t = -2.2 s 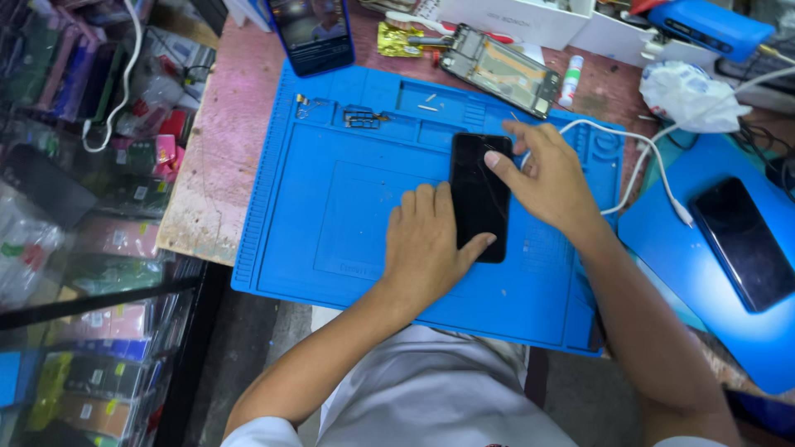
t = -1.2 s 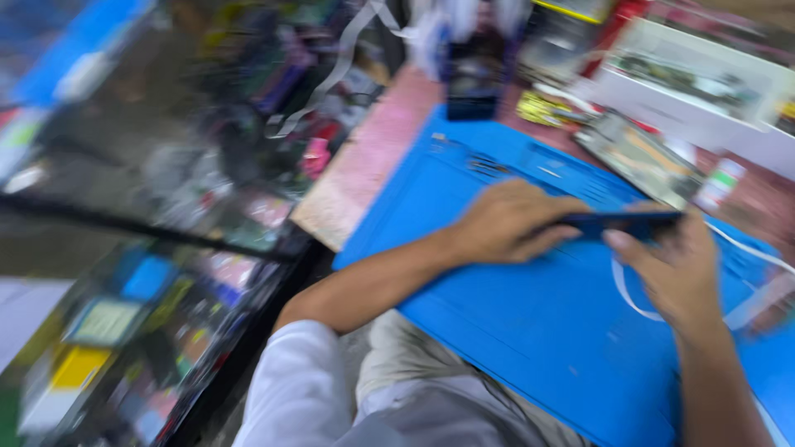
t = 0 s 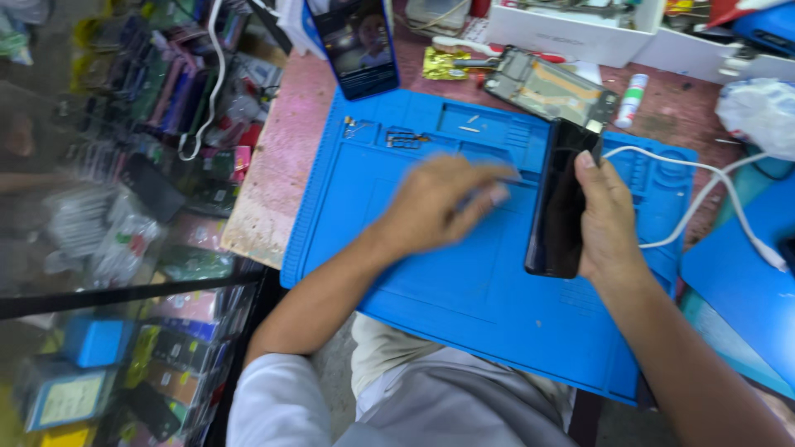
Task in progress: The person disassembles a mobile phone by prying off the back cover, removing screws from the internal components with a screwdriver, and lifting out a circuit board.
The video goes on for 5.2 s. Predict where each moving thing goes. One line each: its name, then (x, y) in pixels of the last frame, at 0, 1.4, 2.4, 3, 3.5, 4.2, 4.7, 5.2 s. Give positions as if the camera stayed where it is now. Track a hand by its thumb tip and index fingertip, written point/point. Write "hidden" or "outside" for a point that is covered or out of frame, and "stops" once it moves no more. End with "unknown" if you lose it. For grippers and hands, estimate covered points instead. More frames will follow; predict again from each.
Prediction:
black smartphone: (560, 199) (569, 206) (593, 207) (576, 212) (560, 205) (547, 209) (545, 213) (530, 229)
left hand: (494, 197)/(506, 175) (368, 119)/(360, 121) (527, 154)/(535, 134) (538, 158)/(543, 149) (521, 158)/(524, 147) (403, 145)/(411, 136) (414, 171)/(422, 157) (486, 197)/(490, 202)
right hand: (585, 157)/(567, 158) (578, 159)/(566, 156) (612, 155)/(591, 149) (588, 155)/(566, 150) (563, 162)/(555, 153) (547, 181)/(555, 157) (542, 186)/(551, 163) (519, 206)/(525, 181)

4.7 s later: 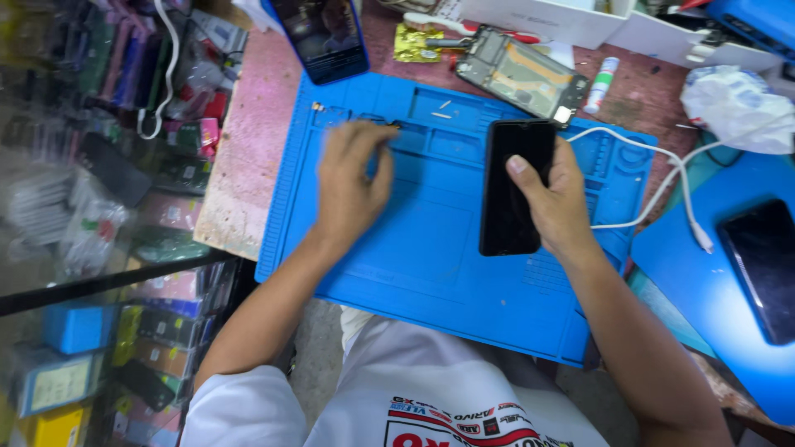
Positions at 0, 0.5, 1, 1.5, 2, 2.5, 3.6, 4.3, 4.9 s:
black smartphone: (517, 187) (502, 205) (531, 191) (585, 147) (461, 134) (481, 145) (500, 171) (460, 202) (456, 240)
left hand: (383, 146)/(391, 132) (458, 171)/(461, 175) (413, 162)/(414, 167) (406, 156)/(393, 181) (476, 130)/(467, 117) (500, 159)/(457, 84) (523, 198)/(496, 122) (466, 239)/(452, 154) (452, 273)/(464, 191)
right hand: (514, 161)/(524, 135) (492, 182)/(498, 154) (525, 162)/(535, 140) (607, 150)/(634, 116) (467, 230)/(480, 171) (482, 214)/(489, 162) (524, 202)/(527, 168) (503, 210)/(486, 200) (478, 238)/(467, 228)

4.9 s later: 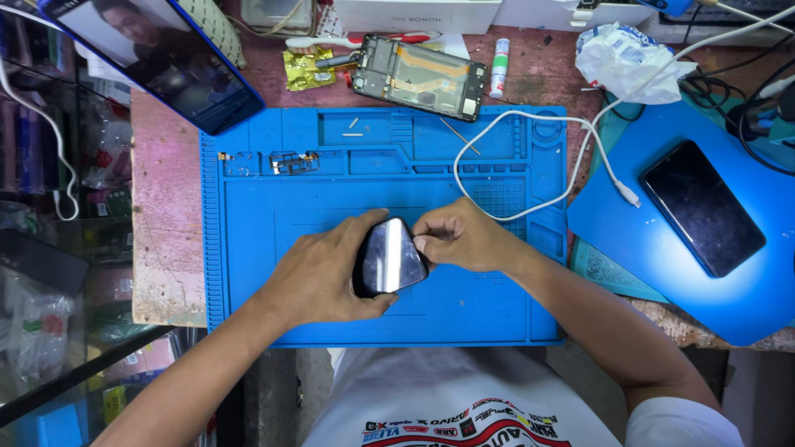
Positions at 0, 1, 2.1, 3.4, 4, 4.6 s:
black smartphone: (390, 257) (368, 293) (426, 227) (450, 230) (421, 180) (418, 189)
left hand: (387, 299)/(381, 211) (358, 308)/(376, 260) (442, 271)/(364, 205) (471, 281)/(397, 202) (459, 208)/(376, 150) (453, 224)/(374, 167)
right hand: (417, 245)/(405, 236) (421, 276)/(406, 266) (474, 295)/(466, 269) (487, 219)/(480, 184) (461, 266)/(456, 217) (443, 267)/(465, 232)

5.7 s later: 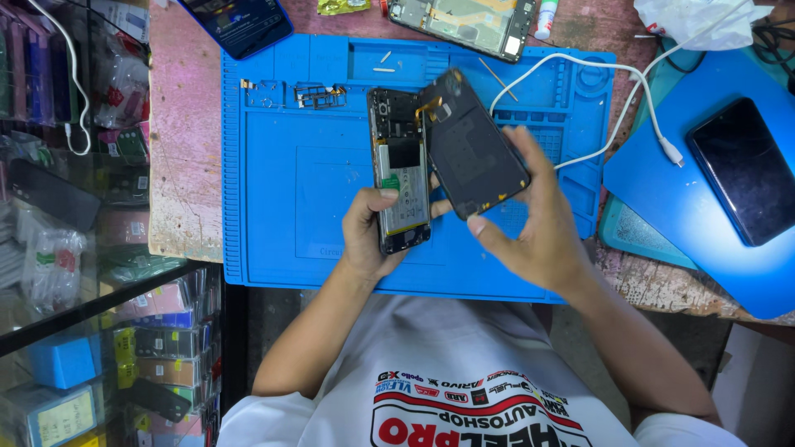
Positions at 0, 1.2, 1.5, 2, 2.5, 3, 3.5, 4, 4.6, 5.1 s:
black smartphone: (400, 170) (396, 172) (397, 172) (403, 180) (396, 177) (394, 177) (381, 174) (377, 181) (385, 175) (398, 169)
black phone back cover: (472, 144) (445, 147) (458, 148) (449, 144) (445, 143) (466, 141) (465, 120) (493, 125) outside outside
left hand: (388, 191)/(428, 159) (376, 193)/(416, 148) (377, 196)/(419, 150) (388, 204)/(426, 159) (379, 200)/(419, 152) (387, 196)/(424, 148) (375, 188)/(421, 156) (374, 206)/(408, 137) (331, 168)/(396, 130) (314, 159)/(414, 131)
right hand: (474, 220)/(520, 134) (417, 140)/(415, 130) (421, 141)/(424, 133) (451, 213)/(482, 137) (434, 155)/(438, 140) (426, 146)/(432, 135) (440, 186)/(474, 135) (486, 196)/(516, 149) (492, 69)/outside (444, 171)/(459, 134)

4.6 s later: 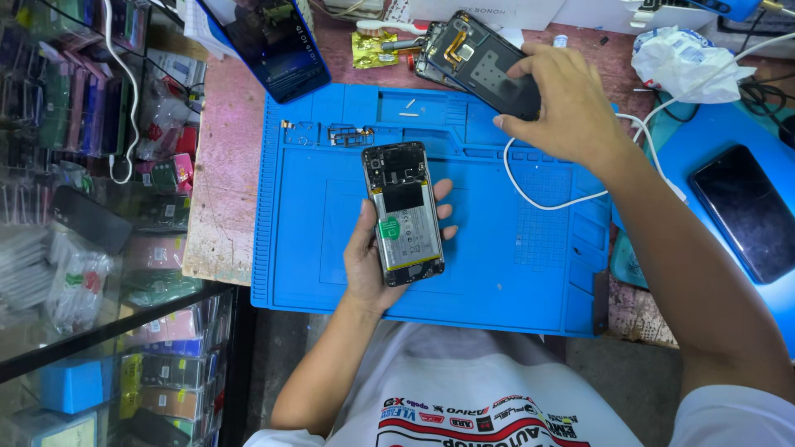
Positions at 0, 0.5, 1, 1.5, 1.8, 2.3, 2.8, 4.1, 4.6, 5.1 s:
black smartphone: (402, 214) (413, 209) (436, 227) (438, 228) (440, 222) (437, 218) (440, 214) (431, 214) stops
black phone back cover: (487, 67) (483, 72) (483, 72) (483, 72) (483, 72) (484, 64) (492, 50) (482, 53) (470, 74) (470, 74)
precision screwdriver with red cap: hidden hidden hidden hidden hidden hidden hidden hidden (397, 71) (479, 99)
left hand: (361, 201)/(418, 173) (346, 193)/(433, 175) (367, 193)/(463, 197) (435, 244)/(452, 218) (434, 228)/(461, 192) (429, 260)/(427, 176) (432, 250)/(400, 176) unknown
right hand: (500, 127)/(518, 73) (459, 209)/(473, 178) (493, 193)/(481, 169) (572, 155)/(561, 150) (569, 161)/(579, 139) (506, 124)/(537, 89) (524, 134)/(538, 126) (511, 105)/(520, 82) (475, 104)/(476, 60) (469, 105)/(469, 88)

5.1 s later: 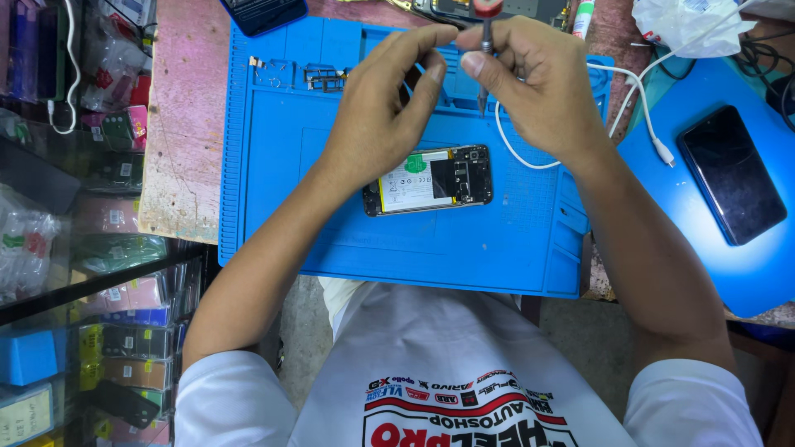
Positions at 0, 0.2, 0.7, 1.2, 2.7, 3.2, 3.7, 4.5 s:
precision screwdriver with red cap: (486, 52) (539, 66) (530, 120) (495, 135) (474, 138) (487, 124) stops
left hand: (438, 74)/(445, 36) (440, 180)/(440, 114) (434, 219)/(456, 174) (437, 221)/(459, 182) (415, 167)/(419, 136) (351, 173)/(353, 149) stops
right hand: (474, 59)/(476, 39) (526, 70)/(562, 13) (517, 123)/(548, 89) (479, 142)/(500, 104) (460, 137)/(464, 104) (470, 131)/(474, 85) (466, 140)/(456, 91) (468, 142)/(472, 98)

